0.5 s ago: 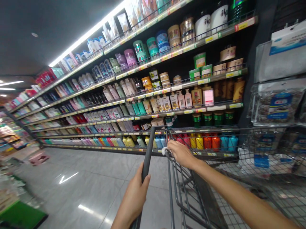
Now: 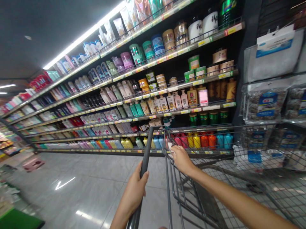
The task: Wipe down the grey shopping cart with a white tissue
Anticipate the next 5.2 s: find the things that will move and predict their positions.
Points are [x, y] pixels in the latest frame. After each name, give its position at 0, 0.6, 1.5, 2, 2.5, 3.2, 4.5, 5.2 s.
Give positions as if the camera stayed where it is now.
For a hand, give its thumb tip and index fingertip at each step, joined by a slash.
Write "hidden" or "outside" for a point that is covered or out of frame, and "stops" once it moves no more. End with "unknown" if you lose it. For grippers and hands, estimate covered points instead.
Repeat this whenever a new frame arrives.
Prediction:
white tissue: [171, 149] [184, 197] [174, 146] [177, 137] [186, 146] [193, 173] [180, 145] [190, 170]
grey shopping cart: [213, 181] [219, 184] [217, 178] [218, 174] [229, 181] [233, 186] [228, 181] [231, 186]
left hand: [149, 171]/[145, 162] [148, 171]/[147, 163] [164, 150]/[170, 150] [175, 149]/[177, 152] [182, 151]/[180, 150] [180, 152]/[178, 150] [168, 156]/[172, 152] [169, 157]/[172, 152]
right hand: [174, 154]/[168, 156] [194, 202]/[179, 204] [178, 148]/[172, 148] [179, 139]/[174, 140] [190, 149]/[182, 147] [202, 182]/[185, 174] [185, 152]/[176, 145] [197, 178]/[183, 169]

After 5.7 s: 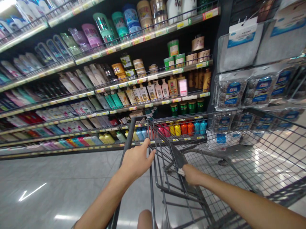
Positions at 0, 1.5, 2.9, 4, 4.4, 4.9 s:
white tissue: [181, 172] [175, 162] [164, 148] [170, 161] [167, 188] [161, 196]
left hand: [153, 151]/[149, 146] [149, 150]/[149, 148] [150, 150]/[151, 148] [157, 148]/[154, 147] stops
right hand: [189, 177]/[184, 178] [183, 165]/[176, 167] [168, 152]/[160, 149] [173, 171]/[170, 166] [175, 197]/[159, 185] unknown

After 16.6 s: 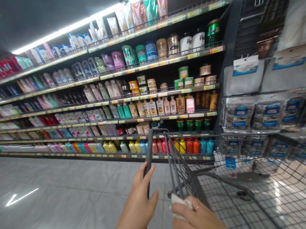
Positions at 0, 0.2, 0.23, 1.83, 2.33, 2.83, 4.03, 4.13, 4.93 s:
white tissue: hidden [173, 193] [173, 190] [139, 175] [144, 163] [152, 153] [155, 148] [154, 152] [157, 152]
grey shopping cart: [210, 184] [212, 184] [213, 184] hidden hidden [185, 178] stops
left hand: [153, 191]/[153, 168] [147, 192]/[153, 168] [147, 192]/[152, 168] unknown

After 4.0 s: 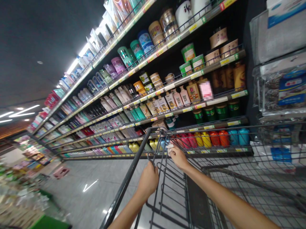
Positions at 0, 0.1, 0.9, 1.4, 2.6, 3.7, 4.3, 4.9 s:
white tissue: [170, 148] [170, 152] [173, 152] [183, 155] [185, 156] [182, 156] [168, 149] [181, 161]
left hand: [155, 166]/[155, 166] [155, 166]/[155, 165] [155, 167]/[156, 166] [157, 163]/[147, 146] [156, 165]/[153, 148] [157, 165]/[153, 147] stops
right hand: [172, 152]/[166, 151] [173, 156]/[168, 155] [176, 155]/[169, 151] [184, 158]/[180, 159] [188, 160]/[181, 158] [185, 161]/[177, 154] [175, 156]/[165, 145] [187, 169]/[177, 156]

